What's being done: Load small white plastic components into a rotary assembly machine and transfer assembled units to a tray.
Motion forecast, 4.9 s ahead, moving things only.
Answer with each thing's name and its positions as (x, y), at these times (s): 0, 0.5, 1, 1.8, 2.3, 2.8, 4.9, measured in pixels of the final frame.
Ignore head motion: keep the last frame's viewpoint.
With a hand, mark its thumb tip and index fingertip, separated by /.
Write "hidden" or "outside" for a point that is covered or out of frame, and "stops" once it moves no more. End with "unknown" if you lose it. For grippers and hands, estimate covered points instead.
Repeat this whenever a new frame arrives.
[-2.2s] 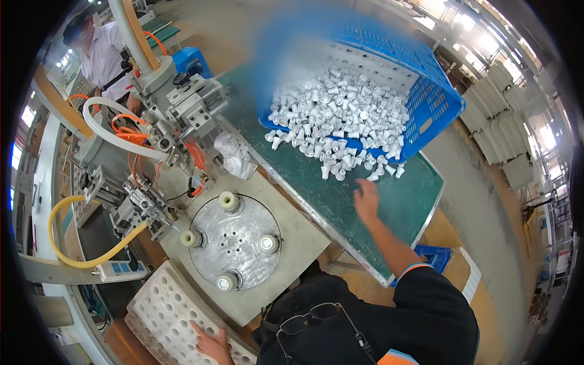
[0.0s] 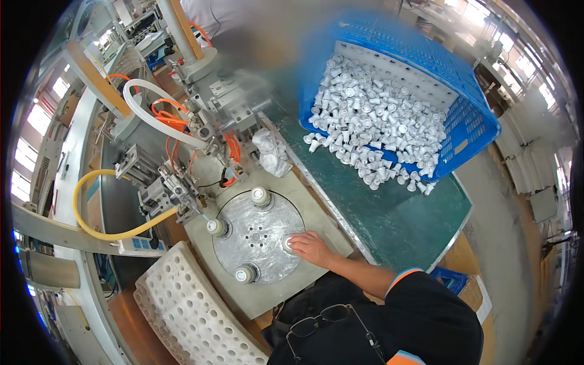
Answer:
white plastic lamp cup: (260, 194) (260, 194) (260, 194) (281, 244) (260, 256) hidden hidden
white plastic lamp cup: (214, 226) (214, 226) (214, 226) (214, 226) (214, 226) (295, 243) hidden
white plastic lamp cup: (243, 274) (243, 274) (243, 274) (243, 274) (243, 274) (243, 274) (283, 241)
white plastic lamp cup: hidden (372, 183) (371, 190) (288, 245) (232, 208) stops
white plastic lamp cup: hidden hidden hidden (311, 250) (323, 271) (314, 244) (210, 229)
right hand: (295, 252)/(291, 245) (369, 188)/(371, 178) (368, 193)/(368, 189) (300, 236)/(299, 231) (318, 265)/(313, 266) (316, 247)/(318, 245) (380, 186)/(380, 180)

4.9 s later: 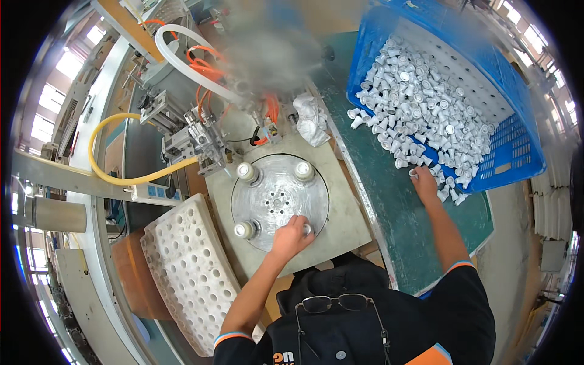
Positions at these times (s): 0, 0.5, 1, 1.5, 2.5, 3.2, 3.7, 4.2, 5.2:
white plastic lamp cup: (304, 170) (309, 217) (154, 244) hidden hidden hidden hidden hidden hidden
white plastic lamp cup: (245, 171) (245, 171) (245, 171) (245, 171) (284, 218) hidden hidden hidden hidden
white plastic lamp cup: (243, 230) (243, 230) (243, 230) (243, 230) (243, 230) (311, 216) (199, 230) (184, 232) (154, 234)
white plastic lamp cup: (413, 173) (304, 218) (252, 245) stops
white plastic lamp cup: hidden hidden hidden hidden (313, 216) (284, 160) stops
white plastic lamp cup: hidden hidden hidden hidden hidden (389, 168) (314, 214) (232, 188) (232, 188)
left hand: (311, 233)/(305, 222) (313, 223)/(306, 209) (161, 242)/(153, 244) (157, 249)/(148, 245) (292, 222)/(284, 210) (313, 225)/(306, 211) (203, 233)/(192, 229) (162, 247)/(156, 243) (162, 258)/(151, 244)
right hand: (411, 179)/(413, 173) (333, 210)/(333, 205) (328, 224)/(323, 214) (364, 213)/(365, 204) (313, 217)/(314, 209) (387, 169)/(389, 164) (322, 214)/(320, 205) (350, 210)/(351, 202) (317, 225)/(314, 219)

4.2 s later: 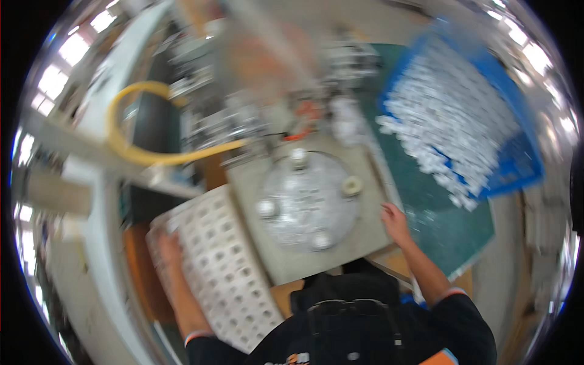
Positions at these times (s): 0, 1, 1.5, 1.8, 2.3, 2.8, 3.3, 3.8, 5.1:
white plastic lamp cup: (200, 236) (165, 239) stops
white plastic lamp cup: (298, 157) (298, 157) (298, 157) (298, 157) (326, 224) hidden hidden hidden (186, 252)
white plastic lamp cup: (266, 209) (266, 209) (266, 209) (266, 209) (266, 209) (358, 196) (271, 227) (174, 230) (177, 231)
white plastic lamp cup: hidden (336, 219) (285, 244) stops
white plastic lamp cup: hidden hidden hidden hidden hidden hidden (401, 177) (390, 210) (346, 219)
left hand: (164, 254)/(157, 250) (168, 267)/(154, 250) (171, 260)/(157, 251) (202, 247)/(191, 236) (340, 227)/(334, 216) (338, 216)/(325, 202) (275, 226)/(257, 219) (182, 233)/(165, 229) (312, 236)/(308, 228)
right hand: (370, 212)/(371, 204) (343, 225)/(342, 220) (337, 258)/(327, 251) (384, 220)/(380, 214) (410, 159)/(415, 153) (404, 167)/(405, 160) (394, 171)/(397, 163) (393, 207)/(394, 200) (348, 226)/(349, 211)

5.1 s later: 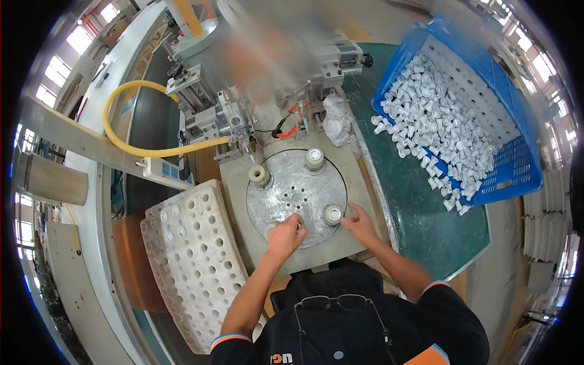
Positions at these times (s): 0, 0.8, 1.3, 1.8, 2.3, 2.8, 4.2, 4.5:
white plastic lamp cup: (299, 224) hidden hidden (192, 228) stops
white plastic lamp cup: (315, 157) (320, 211) (189, 203) stops
white plastic lamp cup: (333, 214) (268, 175) stops
white plastic lamp cup: hidden hidden hidden hidden (423, 195) hidden (315, 157) (315, 157)
left hand: (303, 229)/(300, 221) (321, 220)/(311, 206) (195, 205)/(183, 202) (197, 230)/(178, 216) (207, 247)/(196, 237) (207, 249)/(198, 240) (286, 235)/(287, 228) (327, 215)/(322, 208)
right hand: (342, 224)/(345, 209) (337, 210)/(333, 199) (327, 225)/(327, 204) (424, 187)/(429, 182) (422, 199)/(425, 190) (317, 222)/(316, 204) (372, 207)/(371, 193) (417, 182)/(421, 175)

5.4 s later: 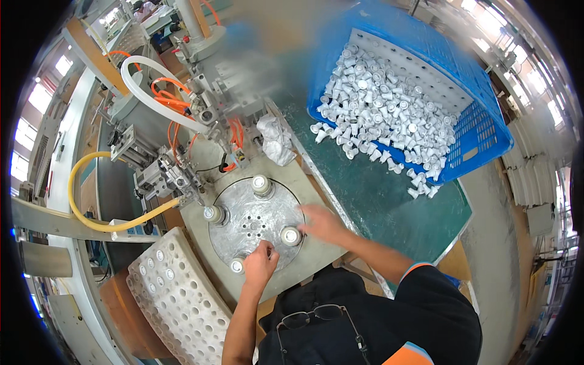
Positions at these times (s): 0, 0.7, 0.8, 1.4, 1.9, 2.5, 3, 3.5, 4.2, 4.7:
white plastic lamp cup: (269, 252) hidden hidden hidden hidden (179, 267) stops
white plastic lamp cup: (260, 183) (285, 239) (277, 239) (169, 245) stops
white plastic lamp cup: (211, 213) (211, 213) (211, 213) (211, 213) (211, 213) (282, 237) (277, 243) hidden hidden hidden
white plastic lamp cup: (237, 266) (237, 266) (237, 266) (237, 266) (237, 266) (237, 266) (237, 266) (288, 237) (138, 326) hidden
white plastic lamp cup: hidden (296, 229) (277, 244) (258, 254) (240, 260) stops
white plastic lamp cup: hidden hidden hidden hidden hidden (313, 202) (254, 200) stops
white plastic lamp cup: hidden hidden hidden hidden hidden hidden hidden hidden (377, 196) (365, 208)
left hand: (273, 252)/(269, 248) (298, 240)/(286, 228) (292, 240)/(277, 229) (180, 244)/(162, 239) (189, 267)/(168, 256) (293, 244)/(286, 232) (269, 243)/(264, 237) (296, 242)/(286, 232) (149, 314)/(145, 319) (159, 325)/(146, 325)
right hand: (305, 222)/(302, 206) (320, 210)/(319, 205) (310, 222)/(308, 218) (299, 232)/(296, 224) (341, 166)/(341, 156) (315, 207)/(316, 201) (314, 235)/(313, 222) (373, 162)/(381, 153) (381, 190)/(386, 180) (373, 199)/(376, 195)

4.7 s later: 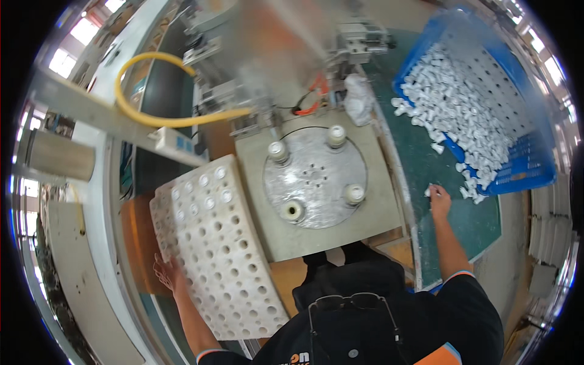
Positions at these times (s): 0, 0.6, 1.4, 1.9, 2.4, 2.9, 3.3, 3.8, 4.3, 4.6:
white plastic lamp cup: (355, 193) (343, 195) hidden hidden hidden hidden hidden hidden (262, 257) hidden
white plastic lamp cup: (337, 134) (337, 134) (351, 194) hidden hidden hidden hidden hidden (244, 243) (172, 244)
white plastic lamp cup: (277, 150) (277, 150) (277, 150) (277, 150) (277, 150) (277, 150) (357, 196) (328, 216) (297, 208) (253, 215)
white plastic lamp cup: (429, 192) (385, 185) (319, 132) stops
white plastic lamp cup: hidden hidden (395, 183) (336, 171) (269, 158) stops
left hand: (174, 256)/(158, 252) (357, 202)/(352, 188) (355, 201)/(350, 185) (316, 215)/(308, 209) (314, 226)/(303, 211) (271, 189)/(264, 182) (286, 175)/(274, 172) (314, 176)/(310, 170) (248, 242)/(245, 237) (178, 239)/(172, 242)
right hand: (431, 188)/(434, 186) (372, 195)/(370, 187) (375, 187)/(375, 180) (353, 196)/(350, 185) (361, 214)/(360, 198) (355, 186)/(352, 174) (356, 208)/(355, 191) (367, 196)/(364, 186) (302, 215)/(295, 205) (254, 227)/(247, 211)

